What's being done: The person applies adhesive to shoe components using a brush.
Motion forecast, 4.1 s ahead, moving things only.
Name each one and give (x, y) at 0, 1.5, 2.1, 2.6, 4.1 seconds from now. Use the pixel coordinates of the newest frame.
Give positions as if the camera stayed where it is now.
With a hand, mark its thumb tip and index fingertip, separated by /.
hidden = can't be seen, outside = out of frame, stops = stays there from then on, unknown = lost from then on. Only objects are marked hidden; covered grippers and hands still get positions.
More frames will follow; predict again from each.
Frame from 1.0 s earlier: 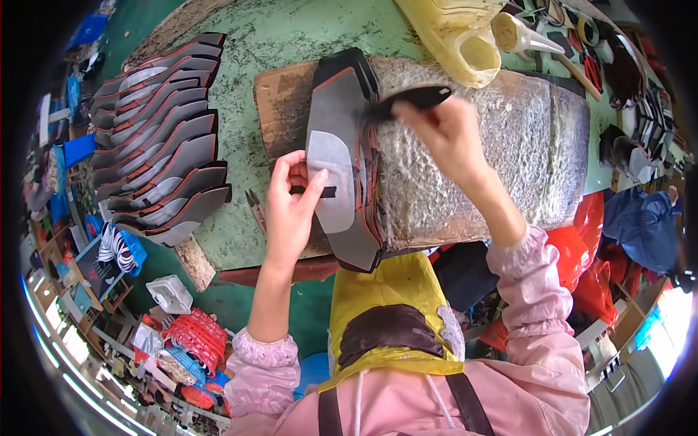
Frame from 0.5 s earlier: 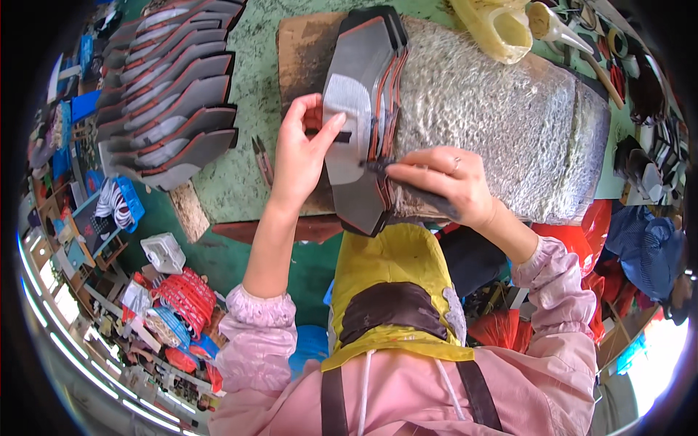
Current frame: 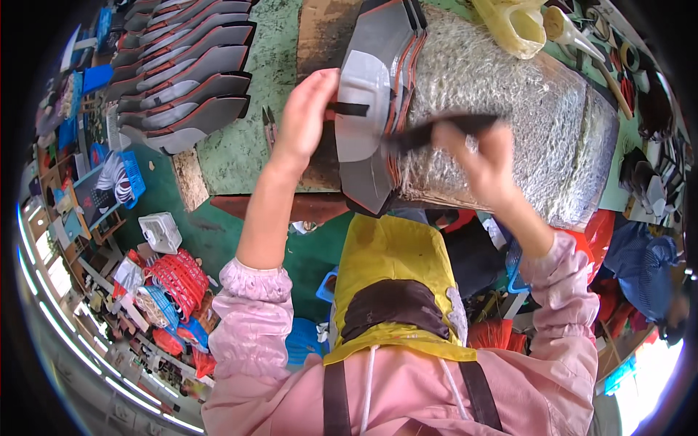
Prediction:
black glue brush: (445, 129) (543, 30) (478, 36) (424, 191) (441, 119)
gray shoe panel with red trim: (368, 104) (177, 147) stops
gray shoe panel with red trim: hidden (374, 102) (375, 104) (376, 102) (181, 168)
left hand: (328, 73)/(347, 74) (206, 139)/(203, 124) (366, 95)/(353, 68) (368, 89)/(352, 72) (154, 192)/(150, 186)
right hand: (431, 130)/(427, 122) (547, 36)/(557, 53) (460, 46)/(459, 39) (432, 186)/(413, 168) (440, 121)/(427, 106)

